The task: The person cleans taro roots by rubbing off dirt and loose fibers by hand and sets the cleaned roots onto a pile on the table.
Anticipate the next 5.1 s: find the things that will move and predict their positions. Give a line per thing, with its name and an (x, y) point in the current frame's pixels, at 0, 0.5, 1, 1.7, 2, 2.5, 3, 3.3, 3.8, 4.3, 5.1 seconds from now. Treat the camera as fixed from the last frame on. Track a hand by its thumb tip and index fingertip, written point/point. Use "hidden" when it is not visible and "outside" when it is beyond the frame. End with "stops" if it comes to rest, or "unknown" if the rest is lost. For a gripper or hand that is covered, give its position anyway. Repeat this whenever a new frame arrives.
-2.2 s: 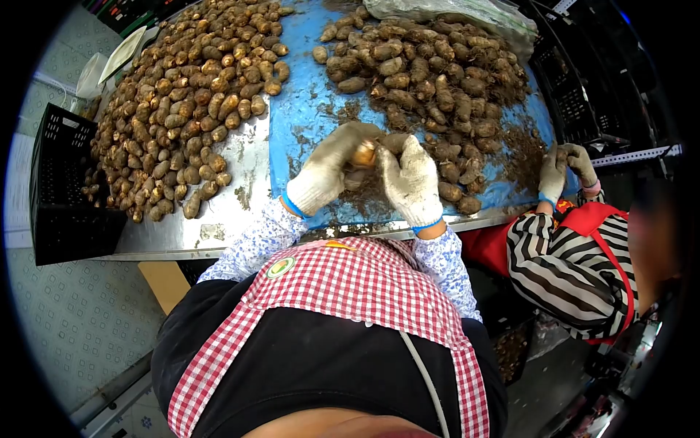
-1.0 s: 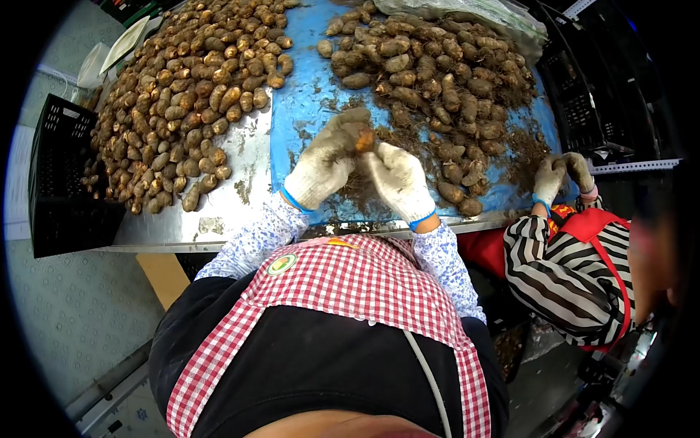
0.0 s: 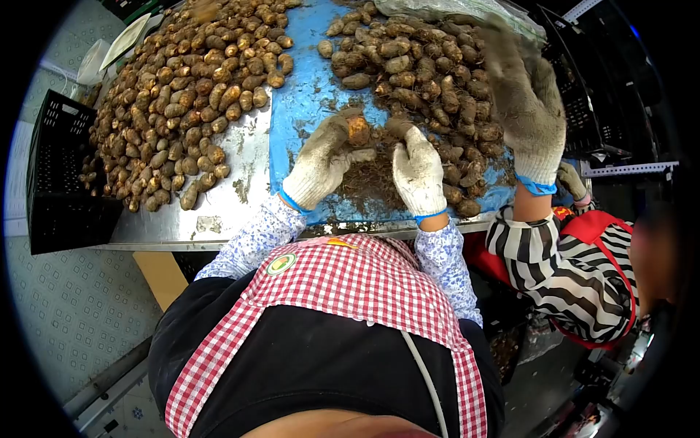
taro root with orange tip: (357, 130) (357, 135) (368, 149) (374, 144) (369, 142) (361, 146) (363, 150) (374, 157) stops
left hand: (339, 129)/(353, 116) (350, 156)/(364, 126) (372, 164)/(373, 131) (370, 156)/(379, 119) (361, 143)/(367, 121) (353, 148)/(363, 124) (347, 150)/(364, 121) (372, 162)/(371, 129) (357, 171)/(374, 142) (352, 177)/(368, 160) (365, 154)/(373, 135)
right hand: (399, 140)/(397, 131) (391, 145)/(388, 144) (385, 140)/(390, 139) (388, 138)/(388, 134) (396, 137)/(389, 124) (403, 141)/(401, 139) (399, 148)/(401, 137) (381, 150)/(381, 145) (376, 163)/(383, 168) (368, 156)/(371, 138) (382, 169)/(385, 162)

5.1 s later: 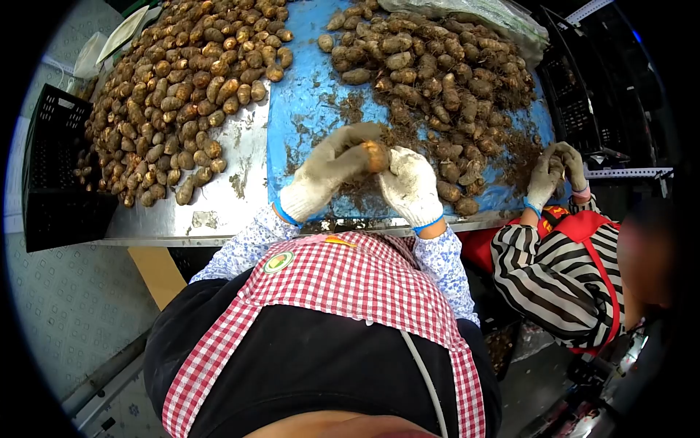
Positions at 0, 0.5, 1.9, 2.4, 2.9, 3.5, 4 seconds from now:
taro root with orange tip: (374, 155) (374, 140) (363, 139) (367, 150) (225, 45) hidden hidden
oval brown taro root: (448, 192) (448, 192) (448, 192) (448, 192) (448, 192) (452, 192) (405, 159)
left hand: (365, 154)/(373, 134) (346, 134)/(377, 125) (354, 152)/(357, 119) (368, 162)/(361, 118) (205, 52)/(212, 40) (388, 130)/(394, 121) (380, 153)/(382, 145)
right hand: (381, 168)/(384, 161) (397, 147)/(396, 143) (373, 157)/(374, 157) (374, 150)/(374, 137) (374, 180)/(388, 150) (446, 200)/(457, 182) (390, 167)/(397, 158)

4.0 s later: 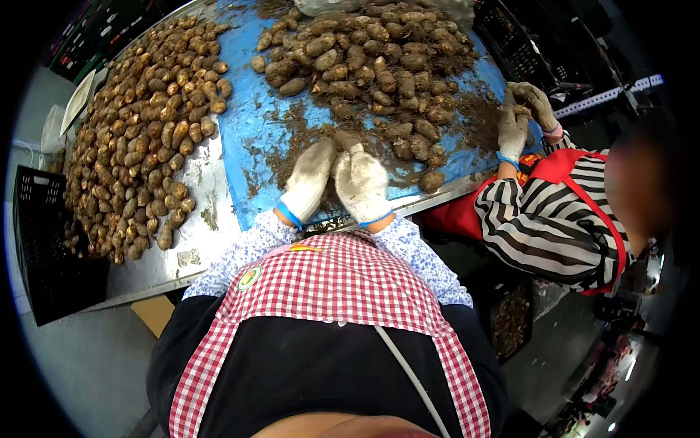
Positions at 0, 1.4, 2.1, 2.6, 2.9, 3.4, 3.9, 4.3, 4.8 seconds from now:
oval brown taro root: (345, 151) (330, 143) (319, 164) (338, 158) (327, 161) (302, 163) hidden hidden hidden
plump brown taro root: (402, 149) (402, 149) (402, 149) (402, 149) (402, 149) (402, 149) (408, 141) (337, 154) (336, 156)
left hand: (326, 153)/(329, 144) (314, 139)/(320, 138) (305, 141)/(310, 133) (321, 153)/(326, 146) (313, 149)/(318, 146) (299, 159)/(306, 156) (277, 141)/(288, 132) (322, 142)/(340, 145) (323, 147)/(321, 128)
right hand: (338, 164)/(344, 153) (330, 154)/(338, 152) (318, 179)/(325, 148) (353, 146)/(351, 138) (327, 169)/(330, 149) (339, 176)/(339, 170) (407, 153)/(412, 129) (333, 160)/(338, 132) (344, 138)/(326, 142)

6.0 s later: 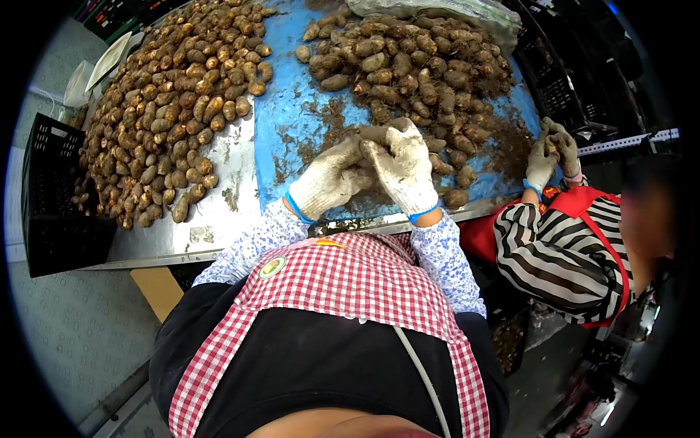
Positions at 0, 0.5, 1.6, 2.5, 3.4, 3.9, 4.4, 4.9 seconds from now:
plump brown taro root: (365, 148) (359, 129) (370, 142) (370, 153) (378, 155) (372, 158) (229, 88) hidden
slender brown taro root: (441, 165) (441, 165) (441, 165) (441, 165) (441, 165) (441, 165) (440, 163) (390, 154)
left hand: (372, 175)/(376, 151) (356, 145)/(361, 134) (356, 139)/(363, 123) (365, 148)/(368, 140) (354, 145)/(358, 134) (341, 133)/(337, 114) (220, 89)/(231, 78) (360, 132)/(379, 132)
right hand: (372, 143)/(371, 137) (387, 159)/(388, 154) (367, 160)/(379, 127) (366, 176)/(377, 132) (375, 168)/(384, 139) (384, 167)/(379, 150) (431, 169)/(440, 164) (390, 160)/(400, 134)

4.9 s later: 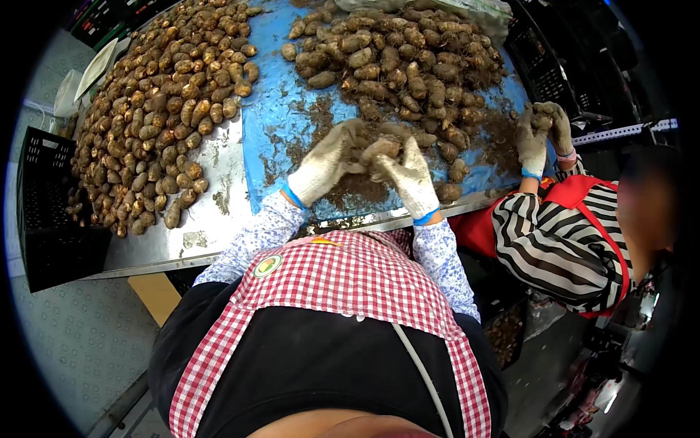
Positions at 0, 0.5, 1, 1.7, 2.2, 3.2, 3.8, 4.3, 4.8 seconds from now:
slender brown taro root: (380, 151) hidden hidden (356, 126) (354, 133) (218, 98) hidden hidden hidden
long brown taro root: (423, 139) (423, 139) (423, 139) (423, 139) (423, 139) (428, 139) (360, 138) hidden hidden
left hand: (347, 131)/(367, 129) (357, 151)/(356, 134) (353, 136)/(350, 123) (324, 113)/(350, 117) (331, 111)/(357, 121) (205, 88)/(234, 78) (334, 122)/(353, 117) (346, 133)/(349, 125) (348, 138)/(346, 127)
right hand: (379, 157)/(389, 130) (368, 154)/(365, 148) (371, 135)/(357, 137) (346, 146)/(352, 153) (357, 141)/(366, 149) (425, 154)/(426, 129) (362, 155)/(368, 122) (359, 136)/(358, 128) (374, 132)/(364, 127)

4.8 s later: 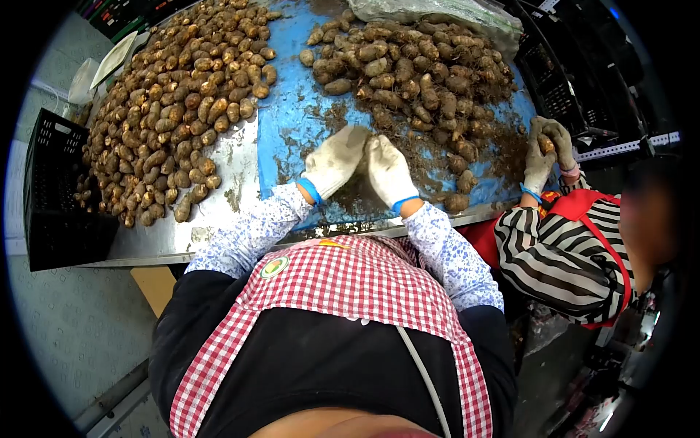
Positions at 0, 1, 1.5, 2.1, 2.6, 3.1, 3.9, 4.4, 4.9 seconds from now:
long brown taro root: hidden (357, 143) (374, 154) (377, 143) (379, 152) (373, 157) (375, 161) hidden hidden
round brown taro root: (456, 203) (456, 203) (456, 203) (456, 203) (456, 203) (456, 203) (456, 203) (467, 204) (390, 174)
left hand: (362, 143)/(360, 133) (342, 127)/(357, 133) (372, 144)/(374, 135) (361, 145)/(362, 126) (359, 132)/(373, 133) (347, 132)/(357, 131) (365, 153)/(374, 147) (213, 104)/(217, 106) (385, 142)/(397, 147)
right hand: (386, 139)/(377, 134) (377, 156)/(382, 139) (364, 168)/(370, 145) (373, 162)/(381, 134) (382, 166)/(393, 138) (374, 175)/(394, 140) (379, 172)/(380, 150) (452, 204)/(466, 194) (395, 174)/(401, 145)

